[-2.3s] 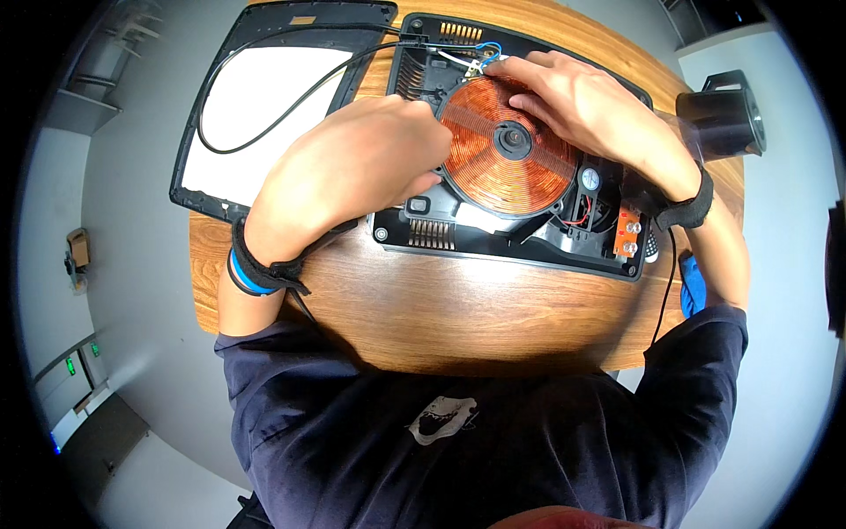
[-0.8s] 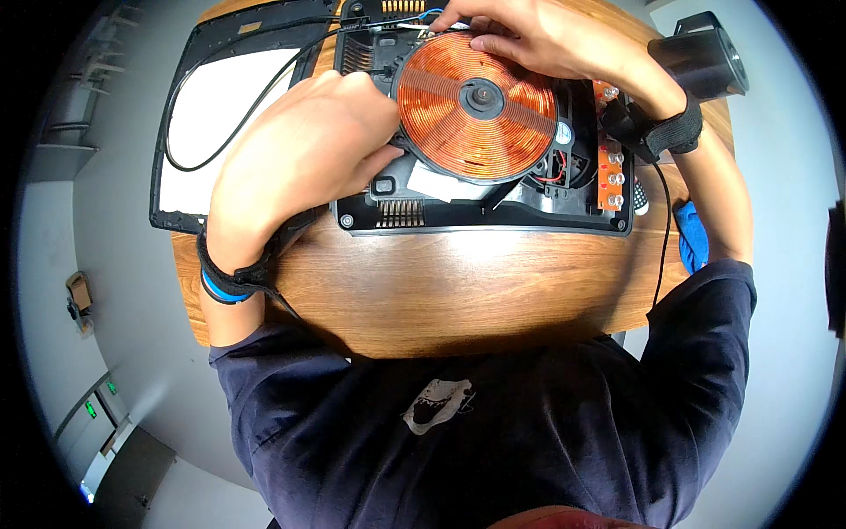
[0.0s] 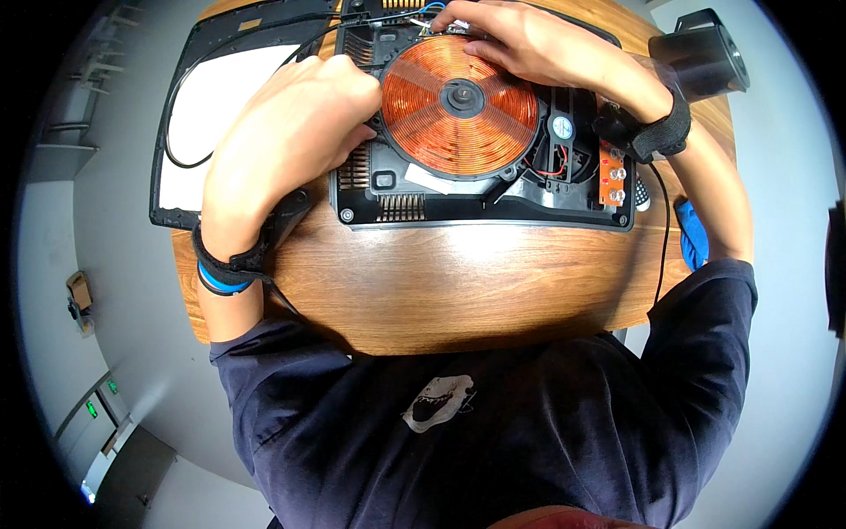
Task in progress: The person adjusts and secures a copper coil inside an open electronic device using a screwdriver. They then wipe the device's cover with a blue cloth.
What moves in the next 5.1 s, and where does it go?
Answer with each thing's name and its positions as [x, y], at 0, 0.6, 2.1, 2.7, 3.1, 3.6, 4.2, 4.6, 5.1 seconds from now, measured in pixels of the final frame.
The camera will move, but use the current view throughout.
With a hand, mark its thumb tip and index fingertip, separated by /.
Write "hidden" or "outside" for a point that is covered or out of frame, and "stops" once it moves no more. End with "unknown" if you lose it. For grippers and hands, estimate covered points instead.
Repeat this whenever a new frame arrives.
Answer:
round copper coil: [461, 99] [464, 99] [461, 106] [467, 104] [458, 110] [455, 119] [437, 114] [439, 117] [444, 118]
left hand: [362, 125]/[355, 113] [371, 128]/[362, 118] [373, 137]/[369, 105] [374, 132]/[379, 88] [362, 159]/[363, 96] [367, 161]/[376, 77] [371, 125]/[365, 58] [366, 138]/[371, 63] [373, 129]/[385, 56]
right hand: [470, 47]/[445, 29] [466, 47]/[446, 29] [460, 64]/[444, 29] [463, 46]/[455, 28] [450, 43]/[443, 35] [482, 51]/[454, 21] [478, 67]/[439, 39] [475, 79]/[442, 38] [484, 71]/[442, 39]

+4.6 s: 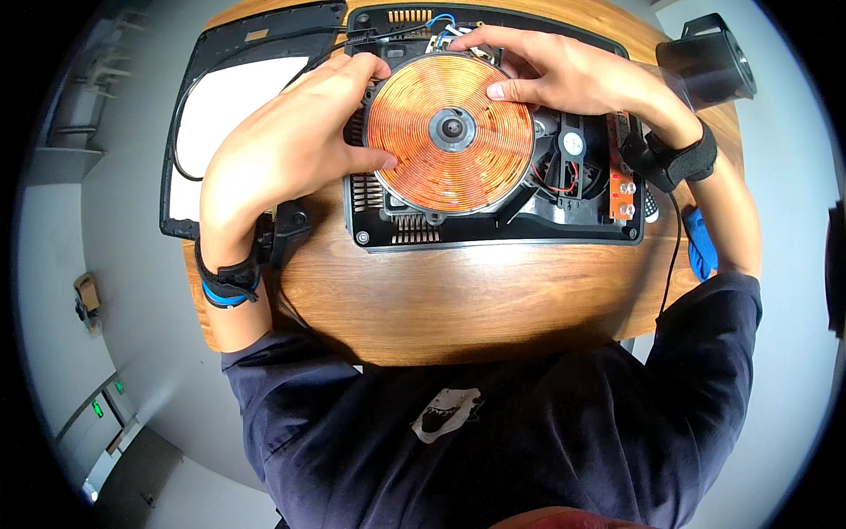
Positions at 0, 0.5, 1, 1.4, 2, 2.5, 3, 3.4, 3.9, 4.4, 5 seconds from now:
round copper coil: [451, 130] [456, 131] [471, 135] [476, 128] [529, 124] [539, 127] [533, 142] [535, 139] [522, 139] [478, 139] [491, 138]
left hand: [379, 151]/[382, 75] [385, 143]/[396, 68] [409, 143]/[416, 62] [417, 122]/[383, 90] [424, 158]/[439, 78] [397, 199]/[427, 144] [391, 191]/[431, 149] [404, 186]/[436, 141] [399, 163]/[428, 129] [395, 154]/[394, 116] [401, 178]/[397, 114]
right hand: [486, 91]/[452, 48] [495, 82]/[453, 49] [498, 64]/[481, 55] [478, 55]/[475, 57] [489, 39]/[474, 51] [526, 142]/[466, 50] [583, 211]/[455, 118] [583, 198]/[473, 103] [571, 205]/[466, 69] [507, 205]/[420, 87] [564, 155]/[558, 88]

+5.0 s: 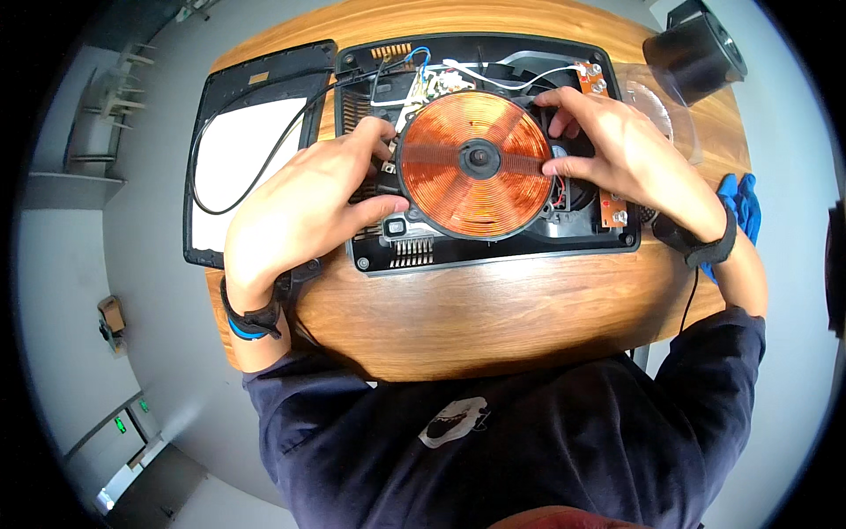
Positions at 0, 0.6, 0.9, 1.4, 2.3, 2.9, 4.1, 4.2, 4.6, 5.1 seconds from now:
round copper coil: [477, 160] [474, 159] [456, 161] [456, 150] [453, 147] stops
left hand: [394, 206]/[386, 146] [396, 193]/[374, 144] [379, 168]/[352, 128] [391, 165]/[372, 121] [385, 174]/[379, 126] [384, 179]/[373, 111] [387, 174]/[376, 113] [390, 172]/[379, 115] [382, 172]/[373, 95] [373, 198]/[399, 101]
right hand: [553, 168]/[540, 102] [546, 166]/[532, 112] [528, 145]/[520, 115] [522, 129]/[518, 99] [525, 141]/[516, 96] [516, 111]/[500, 81] [526, 134]/[494, 77] [527, 136]/[494, 79] [536, 116]/[522, 76] [522, 128]/[497, 80]

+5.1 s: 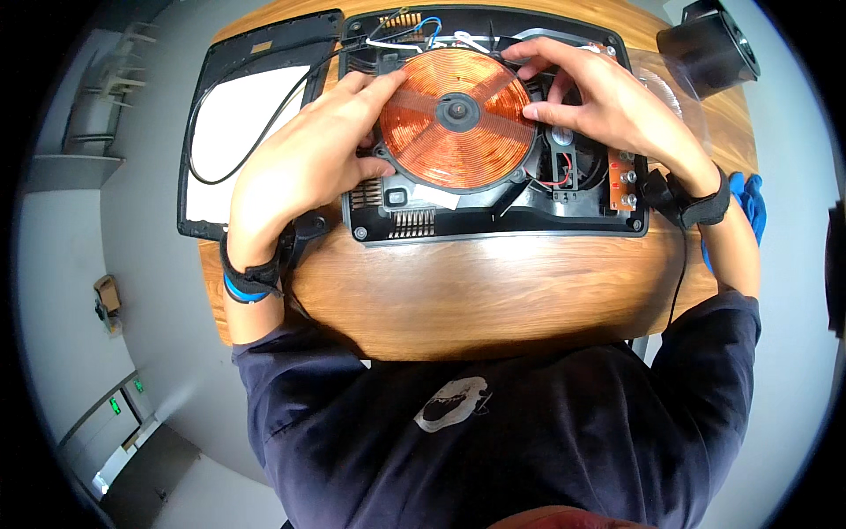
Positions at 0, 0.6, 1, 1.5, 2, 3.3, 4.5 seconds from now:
round copper coil: [456, 114] [465, 112] [464, 119] [428, 128] [436, 132] [444, 142] [446, 141]
left hand: [372, 168]/[404, 70] [370, 150]/[406, 63] [357, 124]/[399, 70] [346, 102]/[386, 51] [366, 93]/[389, 44] [381, 188]/[392, 98] [389, 203]/[392, 99]
right hand: [530, 104]/[507, 55] [525, 81]/[505, 38] [529, 101]/[525, 80] [511, 125]/[518, 125] [502, 127]/[537, 153] [496, 106]/[462, 66] [508, 117]/[461, 70]

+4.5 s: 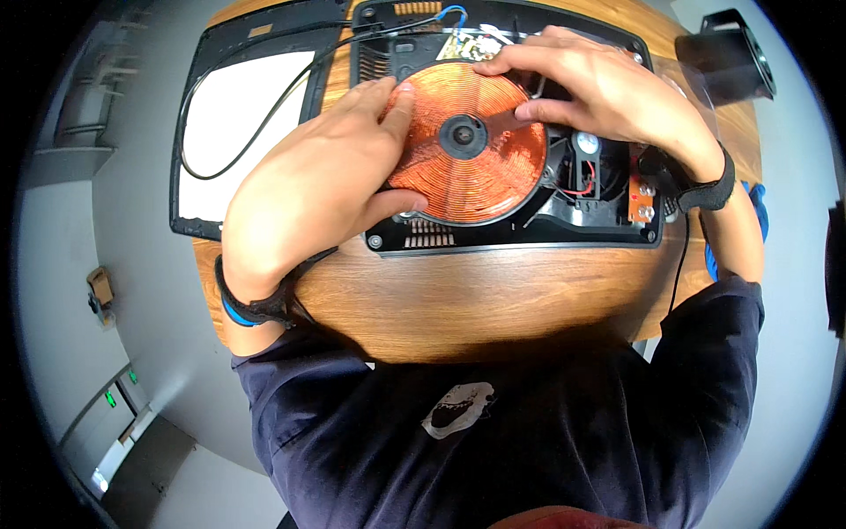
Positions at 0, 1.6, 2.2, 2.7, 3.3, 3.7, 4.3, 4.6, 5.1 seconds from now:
round copper coil: [464, 138] [462, 136] [450, 128] [451, 126] [466, 125] [464, 125] [470, 129] [475, 132] [486, 133]
open black cooker base: [553, 172] [553, 172] [553, 172] [563, 118] [567, 115] [569, 116] [571, 122] [577, 130] [577, 130]
clear plastic container: [679, 87] [679, 87] [679, 87] [679, 87] [679, 87] [679, 87] [709, 152] [718, 154] [739, 162]
left hand: [400, 202]/[407, 89] [402, 225]/[487, 175] [431, 231]/[471, 170] [445, 259]/[474, 168] [469, 251]/[484, 160] [464, 254]/[482, 161] [465, 262]/[486, 163] [468, 267]/[492, 167] [481, 270]/[499, 171]
right hand: [528, 116]/[482, 63] [535, 150]/[498, 78] [663, 123]/[655, 87] [658, 120]/[655, 100] [656, 137]/[657, 123] [663, 137]/[668, 128] [651, 149]/[656, 135] [665, 150]/[671, 142] [694, 157]/[701, 152]

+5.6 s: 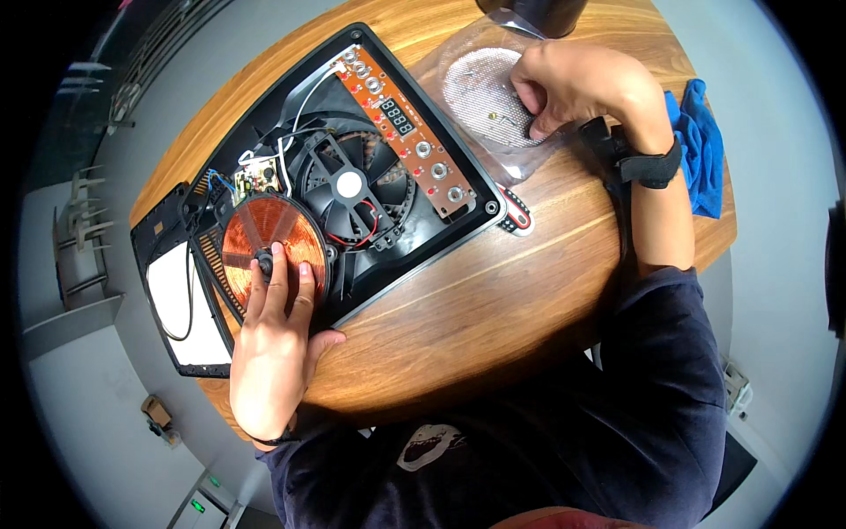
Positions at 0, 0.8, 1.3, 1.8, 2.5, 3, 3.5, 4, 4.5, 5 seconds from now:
round copper coil: [271, 257] [274, 256] [276, 257] [276, 253] [259, 274] stops
small silver screw: hidden [515, 94] [508, 83] [498, 70] [403, 200] [363, 288] [352, 294] [342, 299] [290, 273] [292, 269]
red and white screwdriver: [514, 209] [514, 209] [514, 209] [514, 209] [514, 209] [514, 209] [514, 209] [525, 203] [549, 179] [328, 324]
left hand: [334, 341]/[303, 269] [340, 342]/[306, 270] [342, 340]/[311, 265] [346, 334]/[314, 262] [344, 296]/[328, 246] [353, 298]/[348, 288] [363, 321]/[361, 313] [331, 301]/[326, 294] [283, 273]/[271, 269] [286, 272]/[273, 264]
right hand: [539, 128]/[539, 101] [526, 97]/[515, 78] [525, 94]/[517, 81] [502, 74]/[494, 57] [419, 210]/[418, 185] [387, 274]/[400, 240] [554, 175]/[558, 158] [547, 196]/[546, 147] [587, 167]/[596, 141] [438, 224]/[425, 181]

